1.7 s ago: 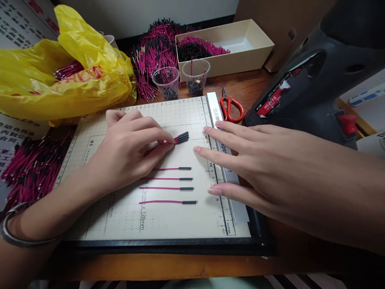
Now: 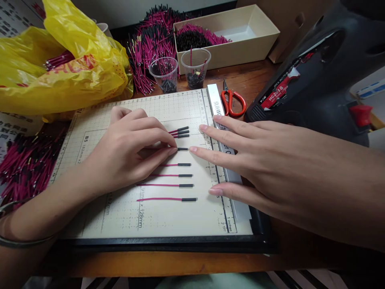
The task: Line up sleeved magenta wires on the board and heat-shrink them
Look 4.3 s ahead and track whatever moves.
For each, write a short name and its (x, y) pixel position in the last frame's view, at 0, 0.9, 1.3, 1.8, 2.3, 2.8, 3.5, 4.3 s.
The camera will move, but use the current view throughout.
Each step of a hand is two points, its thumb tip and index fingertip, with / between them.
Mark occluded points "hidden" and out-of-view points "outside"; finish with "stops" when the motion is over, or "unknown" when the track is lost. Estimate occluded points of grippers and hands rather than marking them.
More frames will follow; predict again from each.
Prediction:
magenta wire with black sleeve: (180, 149) (181, 149) (182, 152) (182, 152) (182, 152) (182, 152) (183, 155) (174, 155)
left hand: (175, 146)/(173, 152) (175, 144)/(176, 151) (176, 149)/(176, 154) (175, 149)/(176, 155) (175, 148)/(176, 154) (176, 148)/(175, 155) (177, 153)/(176, 157) (174, 134)/(171, 140)
right hand: (212, 183)/(189, 147) (210, 182)/(189, 147) (209, 183)/(189, 146) (211, 183)/(189, 147) (210, 188)/(189, 151) (210, 185)/(191, 152) (207, 187)/(190, 145) (206, 169)/(192, 135)

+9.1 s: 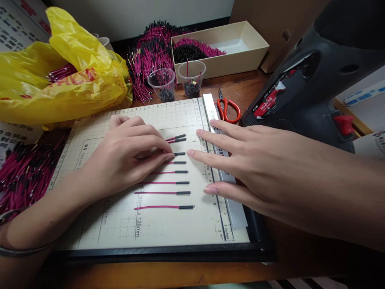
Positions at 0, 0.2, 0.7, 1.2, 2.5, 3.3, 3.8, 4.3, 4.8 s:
left hand: (171, 152)/(170, 158) (171, 151)/(170, 158) (171, 151)/(169, 158) (172, 151)/(170, 157) (171, 142)/(169, 146) (173, 143)/(170, 148) (172, 142)/(170, 148) (172, 146)/(170, 150) (173, 144)/(172, 148)
right hand: (206, 180)/(189, 150) (204, 181)/(187, 152) (205, 182)/(186, 152) (203, 182)/(187, 153) (203, 169)/(189, 141) (201, 172)/(187, 145) (200, 174)/(187, 145) (202, 171)/(189, 145) (204, 174)/(187, 146)

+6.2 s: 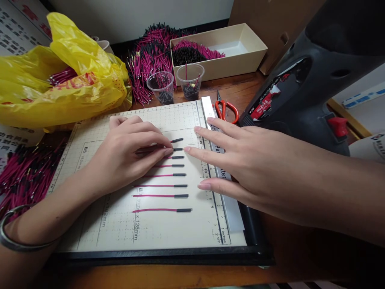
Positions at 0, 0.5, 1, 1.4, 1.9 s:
left hand: (170, 146)/(170, 153) (169, 147)/(170, 153) (171, 138)/(168, 141) (175, 139)/(177, 140) (174, 140)/(173, 145)
right hand: (200, 177)/(186, 149) (201, 179)/(185, 148) (199, 177)/(188, 139) (196, 173)/(184, 136) (197, 172)/(184, 140)

